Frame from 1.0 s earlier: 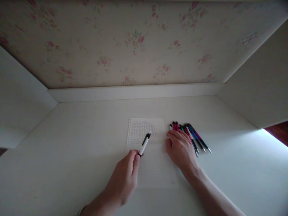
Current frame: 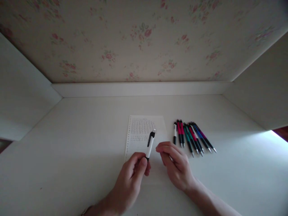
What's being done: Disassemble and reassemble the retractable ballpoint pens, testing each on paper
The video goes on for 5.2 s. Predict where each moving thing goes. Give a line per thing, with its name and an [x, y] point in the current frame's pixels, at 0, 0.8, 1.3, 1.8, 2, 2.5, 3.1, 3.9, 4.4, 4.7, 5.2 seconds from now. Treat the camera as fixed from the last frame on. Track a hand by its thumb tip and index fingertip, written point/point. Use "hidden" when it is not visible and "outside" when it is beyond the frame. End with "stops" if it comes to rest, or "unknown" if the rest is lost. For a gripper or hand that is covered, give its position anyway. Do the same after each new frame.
white and black retractable pen: [150, 147] [152, 148] [153, 148] [148, 152] [143, 149] [132, 156] [130, 162] [127, 159] [137, 184] [138, 186] [133, 186]
left hand: [146, 157]/[149, 164] [154, 160]/[155, 168] [156, 168]/[155, 163] [157, 170]/[154, 172] [152, 162]/[152, 164] [147, 157]/[146, 154] [147, 158]/[139, 174] [146, 155]/[139, 172] [156, 177]/[151, 177] [156, 182]/[151, 181] [151, 174]/[141, 189]
right hand: [163, 150]/[156, 152] [152, 150]/[156, 163] [153, 149]/[155, 161] [149, 157]/[145, 162] [152, 152]/[147, 159] [152, 151]/[157, 167] [152, 155]/[156, 167] [152, 155]/[153, 166] [152, 151]/[161, 169] [150, 153]/[161, 169] [152, 154]/[163, 171]

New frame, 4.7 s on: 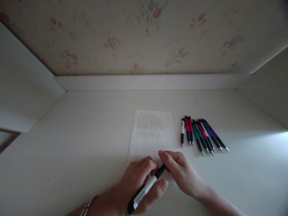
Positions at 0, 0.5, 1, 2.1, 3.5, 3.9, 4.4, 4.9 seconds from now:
white and black retractable pen: [146, 190] [141, 190] [135, 169] [130, 152] [126, 152] [128, 154] [130, 156] [146, 159]
black rubber grip sleeve: hidden hidden hidden [152, 151] [166, 144] [161, 145] [158, 146] [158, 146]
black lower pen barrel: hidden hidden hidden hidden [148, 148] [151, 149] [153, 151] [164, 154]
left hand: [163, 182]/[158, 181] [158, 174]/[148, 190] [153, 157]/[146, 182] [147, 146]/[141, 163] [143, 144]/[138, 163] [146, 147]/[140, 163] [147, 150]/[140, 166] [155, 162]/[150, 163]
right hand: [157, 151]/[168, 168] [159, 153]/[170, 171] [167, 158]/[168, 171] [163, 152]/[160, 152] [168, 145]/[165, 145] [162, 146]/[160, 146] [166, 144]/[163, 147] [165, 155]/[165, 153]

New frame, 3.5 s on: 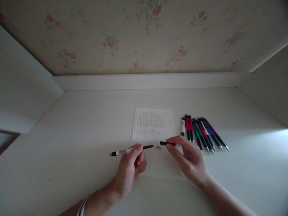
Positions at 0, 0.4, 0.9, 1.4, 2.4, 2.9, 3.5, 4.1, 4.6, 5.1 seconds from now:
white and black retractable pen: [126, 152] [128, 153] [130, 155] [146, 158] [159, 161] [160, 159] [157, 154] [154, 162] [154, 160] [157, 161]
black rubber grip sleeve: [166, 143] [161, 144] [158, 145] stops
black lower pen barrel: [148, 147] [151, 148] [153, 150] [164, 153] [168, 146] [169, 145] [167, 145] [164, 148] [163, 149] [163, 151]
left hand: [143, 144]/[139, 162] [146, 146]/[141, 163] [148, 149]/[141, 165] [155, 161]/[150, 162] [165, 171]/[159, 163] [161, 166]/[157, 162] [150, 152]/[153, 154] [159, 162]/[156, 159] [159, 162]/[157, 167] [155, 159]/[158, 173]
right hand: [168, 145]/[165, 144] [162, 146]/[160, 145] [166, 144]/[163, 146] [165, 154]/[166, 152] [169, 142]/[161, 142] [169, 140]/[162, 141] [166, 144]/[164, 140] [164, 147]/[159, 146] [164, 148]/[160, 147] [164, 149]/[160, 149]

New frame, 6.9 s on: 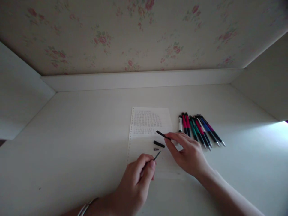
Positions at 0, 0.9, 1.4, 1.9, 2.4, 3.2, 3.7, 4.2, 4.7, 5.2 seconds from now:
black lower pen barrel: [163, 135] [157, 142] stops
thin ink refill: [157, 156] [159, 156] [157, 155] [157, 155] [155, 154] [155, 155] [160, 145] [164, 137] [160, 139] [162, 138]
left hand: [154, 160]/[154, 174] [155, 161]/[155, 174] [154, 160]/[155, 173] [154, 160]/[153, 176] [152, 158]/[153, 171] [152, 159]/[153, 172] [155, 159]/[155, 173] [151, 158]/[154, 158] [152, 158]/[155, 164] [157, 163]/[156, 157]
right hand: [167, 140]/[165, 138] [164, 142]/[160, 144] [165, 144]/[161, 139] [166, 145]/[166, 138] [164, 140]/[160, 141] [166, 139]/[161, 140] [161, 159]/[153, 158] [175, 137]/[168, 136] [168, 140]/[162, 139] [159, 156]/[152, 152]

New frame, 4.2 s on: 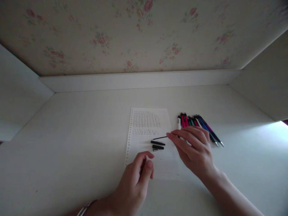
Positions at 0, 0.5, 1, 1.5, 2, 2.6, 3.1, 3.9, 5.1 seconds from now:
white and black retractable pen: hidden hidden [146, 168] [149, 171] [151, 166] [151, 159] [144, 146] [143, 151] hidden
left hand: [150, 160]/[154, 159] [152, 160]/[154, 165] [157, 164]/[156, 158] [158, 177]/[155, 163] [148, 179]/[152, 168] [149, 177]/[156, 162] [149, 159]/[153, 150] [156, 180]/[159, 175] [140, 152]/[145, 143]
right hand: [174, 138]/[167, 137] [168, 141]/[162, 140] [158, 157]/[152, 153] [156, 160]/[153, 161] [160, 157]/[156, 154] [169, 138]/[165, 137] [164, 138]/[163, 140] [169, 134]/[167, 136] [170, 134]/[165, 131]

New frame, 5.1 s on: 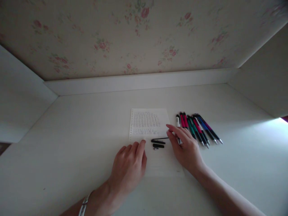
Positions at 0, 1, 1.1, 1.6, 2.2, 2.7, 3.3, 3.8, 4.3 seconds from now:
thin ink refill: [162, 139] [162, 139] [162, 139] [162, 139] [162, 139] [160, 137] [168, 140] [171, 137] [167, 140]
left hand: [141, 151]/[145, 142] [151, 156]/[154, 153] [151, 156]/[154, 153] [152, 158]/[155, 155] stops
right hand: [169, 132]/[165, 130] [162, 148]/[161, 148] [161, 148]/[161, 149] [160, 154]/[161, 151] [166, 148]/[160, 142] [166, 138]/[164, 141] [172, 134]/[169, 135] [177, 133]/[178, 131] [168, 140]/[167, 137]

